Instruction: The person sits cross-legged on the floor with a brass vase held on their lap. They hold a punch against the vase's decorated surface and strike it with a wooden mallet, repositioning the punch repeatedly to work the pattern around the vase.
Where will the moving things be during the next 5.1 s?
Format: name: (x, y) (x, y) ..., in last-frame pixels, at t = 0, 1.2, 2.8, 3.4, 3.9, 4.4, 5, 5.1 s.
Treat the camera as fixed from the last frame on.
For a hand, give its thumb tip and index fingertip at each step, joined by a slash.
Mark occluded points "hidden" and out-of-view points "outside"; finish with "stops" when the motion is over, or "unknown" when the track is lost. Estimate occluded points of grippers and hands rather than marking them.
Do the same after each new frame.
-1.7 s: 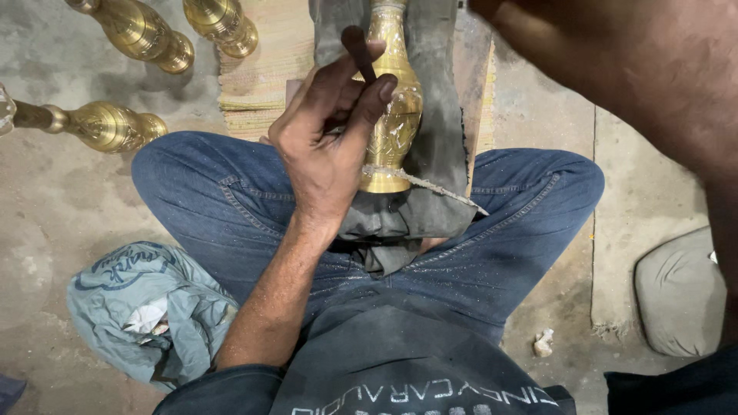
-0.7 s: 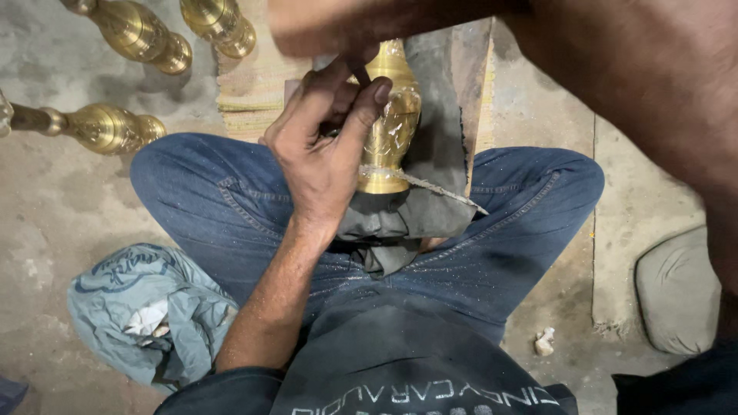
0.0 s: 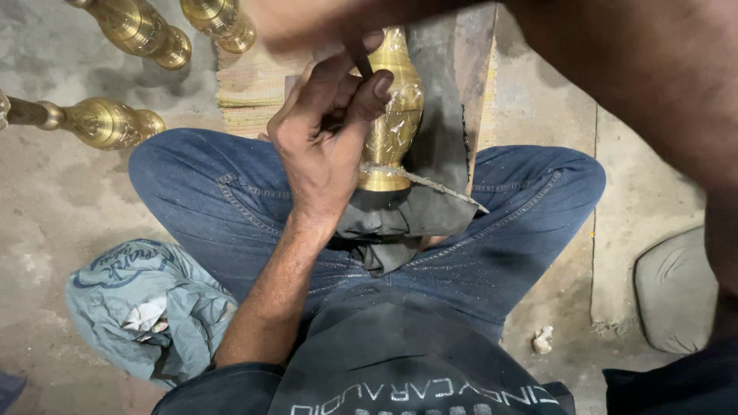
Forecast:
engraved brass vase: (398, 91) (398, 91) (398, 91) (398, 91) (378, 97) (381, 74) (394, 101) (408, 99)
dark metal punch: (361, 60) (360, 59) (346, 81) (217, 155) (260, 113) (256, 112) (367, 84) (369, 77)
wooden block mallet: (369, 16) hidden (358, 16) (489, 77) (372, 90) (408, 33) (432, 34) (446, 42)
left hand: (384, 89)/(363, 57) (386, 93)/(364, 57) (369, 107)/(354, 90) (235, 150)/(222, 132) (277, 119)/(265, 102) (274, 116)/(259, 98) (387, 106)/(372, 71) (387, 101)/(373, 60)
right hand: (493, 12)/(518, 9) (498, 11)/(521, 7) (477, 22)/outside (449, 129)/(478, 80) (357, 157)/(401, 58) (392, 94)/(415, 47) (403, 79)/(424, 31) (419, 85)/(450, 27)

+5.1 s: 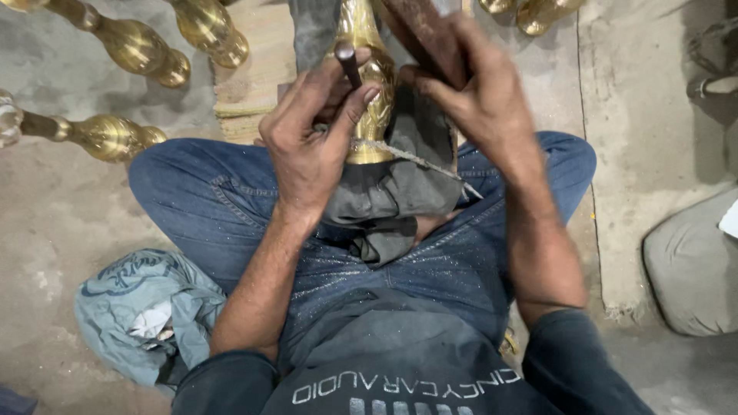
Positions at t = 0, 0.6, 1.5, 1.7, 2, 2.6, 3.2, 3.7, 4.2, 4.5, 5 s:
dark metal punch: (352, 71) (363, 62) (360, 66) (361, 65) (366, 74) (368, 75) (368, 83) (365, 72) (370, 80) (368, 75) (369, 87)
wooden block mallet: (424, 37) hidden hidden hidden (415, 34) (452, 35) (425, 44) (421, 45) (417, 47) (429, 39) (408, 53)
left hand: (371, 93)/(353, 54) (377, 88)/(358, 51) (374, 90)/(354, 59) (375, 93)/(356, 59) (377, 99)/(358, 67) (382, 96)/(362, 67) (381, 96)/(364, 71) (383, 95)/(365, 69) (381, 100)/(365, 69) (382, 98)/(364, 67) (384, 103)/(366, 78)
right hand: (402, 80)/(427, 23) (498, 38)/(515, 22) (510, 51)/(523, 48) (516, 45)/(532, 34) (513, 46)/(533, 31) (520, 52)/(529, 39) (522, 54)/(528, 45) (519, 57)/(527, 41) (511, 57)/(519, 39) (514, 63)/(522, 43) (508, 67)/(522, 39)

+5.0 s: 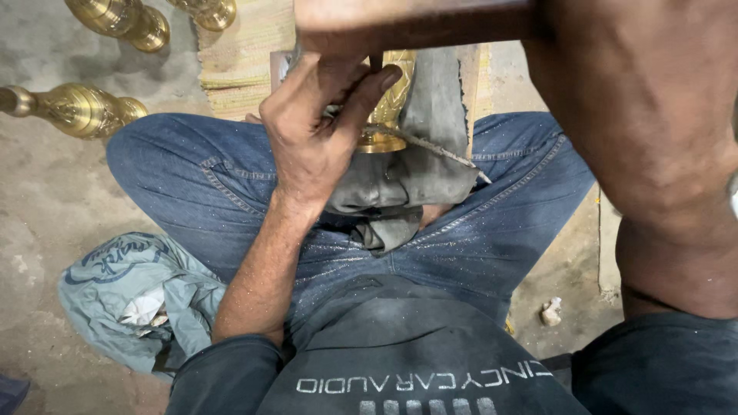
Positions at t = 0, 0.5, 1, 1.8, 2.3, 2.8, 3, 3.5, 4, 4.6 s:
dark metal punch: (376, 62) (378, 55) (381, 69) (378, 61) (379, 76) (379, 72) (379, 70) (380, 66) (379, 80) hidden
wooden block mallet: (421, 23) (436, 18) (423, 30) (426, 34) (428, 36) (432, 36) (431, 35) (469, 21) (428, 39) (425, 50)
left hand: (391, 80)/(373, 52) (390, 82)/(376, 47) (392, 88)/(380, 54) (390, 88)/(373, 59) (390, 87)/(375, 55) (390, 89)/(377, 62) (391, 93)/(377, 67) (389, 96)/(376, 71) (392, 95)/(376, 74) (388, 98)/(377, 65)
right hand: (533, 43)/(551, 11) (532, 43)/(548, 17) (539, 36)/(550, 14) (546, 47)/(552, 9) (539, 29)/(551, 14) (543, 46)/(550, 17) (543, 45)/(546, 15) (553, 41)/(547, 14) (555, 35)/(548, 10) (551, 34)/(552, 11)

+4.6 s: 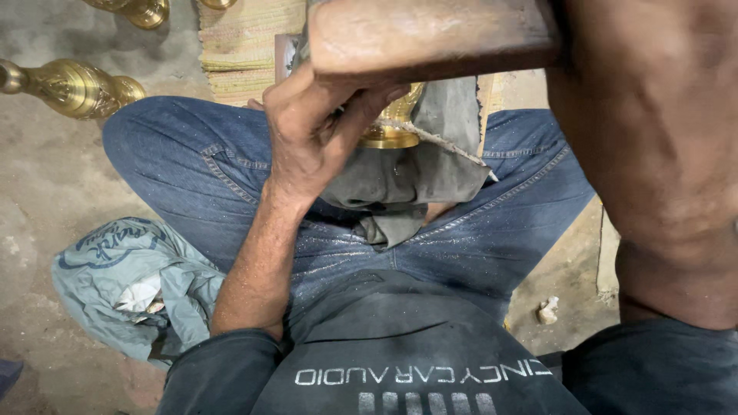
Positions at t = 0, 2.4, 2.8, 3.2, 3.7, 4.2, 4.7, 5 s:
dark metal punch: hidden (390, 9) (392, 43) (401, 52) (402, 57) (417, 42) (422, 45) (418, 57)
wooden block mallet: (438, 40) outside outside (461, 4) (466, 13) (530, 7) (517, 2) (525, 19)
left hand: (396, 89)/(386, 54) (396, 43)/outside (401, 60)/(392, 31) (409, 73)/(395, 35) (413, 73)/(408, 33) (414, 78)/(405, 33) (421, 78)/(414, 33) (425, 81)/(423, 33)
right hand: (571, 30)/(576, 6) outside (570, 29)/(585, 5) (583, 37)/(600, 20) (532, 26)/(572, 34) (579, 59)/(615, 9) (574, 57)/(602, 8) (580, 57)/outside

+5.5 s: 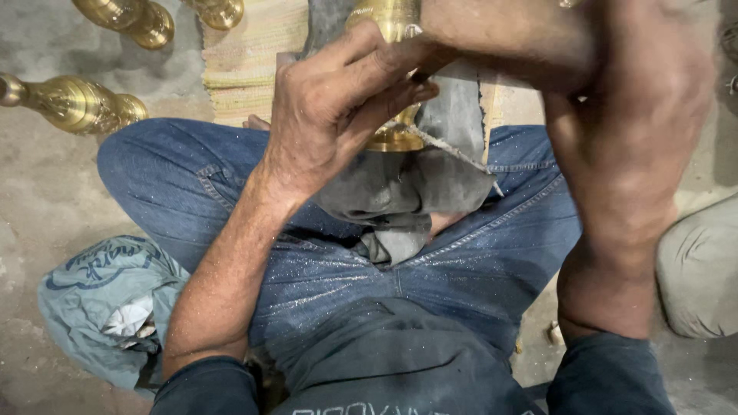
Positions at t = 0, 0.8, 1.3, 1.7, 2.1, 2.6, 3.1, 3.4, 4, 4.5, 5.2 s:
engraved brass vase: (392, 25) (392, 25) (381, 44) (397, 116) stops
dark metal punch: (423, 73) (373, 36) (407, 46) (432, 53) (432, 65) (435, 62) (427, 74) (438, 59) (438, 54) (436, 51) (424, 66)
wooden block mallet: (513, 40) (506, 31) (428, 13) (509, 37) (491, 36) (502, 42) (513, 47) (622, 56) (553, 43) (537, 47) (517, 52)
left hand: (427, 97)/(432, 45) (351, 16)/(339, 46) outside (418, 92)/(413, 38) (422, 101)/(423, 55) (430, 99)/(425, 50) (426, 100)/(417, 61) (423, 98)/(423, 51) (430, 99)/(430, 48) (426, 94)/(424, 41) (422, 97)/(421, 48)
right hand: (578, 95)/(616, 28) (461, 54)/outside (370, 77)/outside (461, 36)/(502, 9) (556, 77)/(579, 39) (584, 75)/(619, 58) (588, 78)/(628, 57) (588, 80)/(628, 55) (581, 83)/(624, 58) (580, 81)/(626, 51) (574, 83)/(619, 48)

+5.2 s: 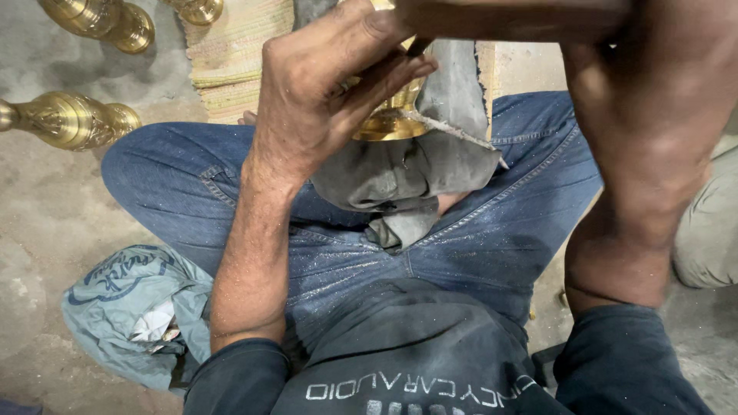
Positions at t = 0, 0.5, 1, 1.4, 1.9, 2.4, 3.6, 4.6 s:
engraved brass vase: (394, 104) (394, 104) (394, 104) (394, 104) (394, 104) (372, 25) (359, 45) (349, 9)
dark metal punch: (419, 46) (425, 28) (417, 41) (414, 45) (419, 31) (313, 22) (297, 61) (409, 37)
wooden block mallet: (513, 20) (513, 17) (512, 14) (507, 20) outside outside outside outside
left hand: (419, 78)/(414, 28) (418, 73)/(411, 23) (422, 75)/(411, 25) (419, 73)/(406, 29) (410, 74)/(404, 22) (313, 47)/(307, 19) (310, 77)/(294, 50) (403, 83)/(402, 21)
right hand: (575, 47)/(622, 7) (571, 50)/(618, 6) (570, 47)/(620, 1) (573, 46)/outside (574, 55)/(626, 1) (387, 33)/outside (384, 78)/outside outside

